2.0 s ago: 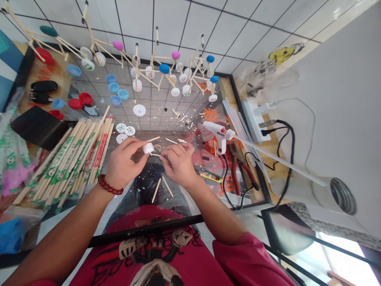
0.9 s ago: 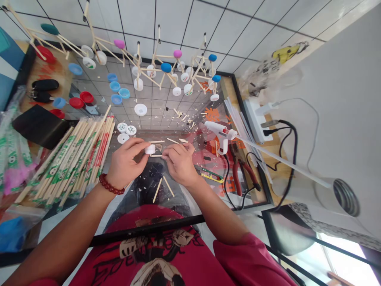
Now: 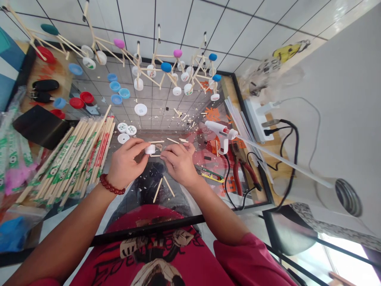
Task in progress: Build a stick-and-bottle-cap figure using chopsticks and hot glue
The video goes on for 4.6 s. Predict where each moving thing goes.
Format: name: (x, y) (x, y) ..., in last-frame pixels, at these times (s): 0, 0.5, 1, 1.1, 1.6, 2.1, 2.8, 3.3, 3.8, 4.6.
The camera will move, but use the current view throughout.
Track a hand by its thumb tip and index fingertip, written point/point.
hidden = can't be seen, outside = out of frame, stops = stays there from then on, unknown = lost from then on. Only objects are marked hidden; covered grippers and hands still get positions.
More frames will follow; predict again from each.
right hand: (163, 155)/(160, 157) (163, 155)/(160, 157) (162, 155)/(160, 157) (162, 155)/(160, 156) (161, 155)/(159, 156) (162, 154)/(159, 156) (162, 154)/(159, 156) (161, 155)/(159, 156) (172, 151)/(162, 147) (167, 156)/(163, 150)

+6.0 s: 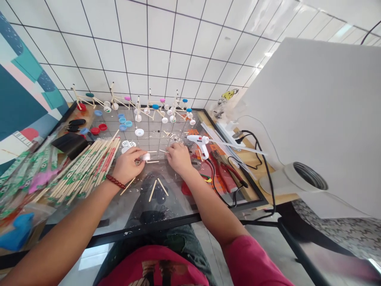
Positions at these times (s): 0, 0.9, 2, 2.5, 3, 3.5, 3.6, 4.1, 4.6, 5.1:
right hand: (168, 153)/(166, 154) (168, 156)/(161, 155) (164, 162)/(159, 151) (164, 160)/(158, 156) (166, 160)/(156, 152) (165, 160)/(156, 152) (165, 160)/(156, 152) (164, 162)/(156, 154) (163, 162)/(155, 154) (163, 162)/(158, 152)

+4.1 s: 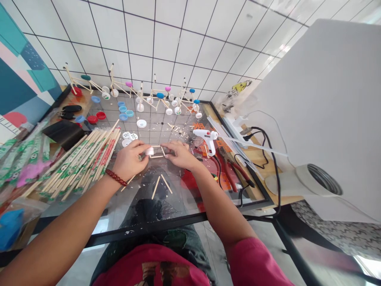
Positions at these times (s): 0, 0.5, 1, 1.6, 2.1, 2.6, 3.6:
right hand: (167, 157)/(158, 147) (166, 157)/(157, 147) (166, 157)/(161, 146) (160, 158)/(158, 157) (158, 158)/(158, 158) (161, 153)/(160, 150) (167, 147)/(164, 144)

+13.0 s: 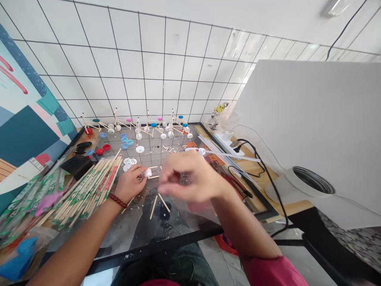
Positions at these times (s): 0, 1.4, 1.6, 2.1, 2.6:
right hand: (155, 182)/(155, 182) (160, 178)/(160, 179) stops

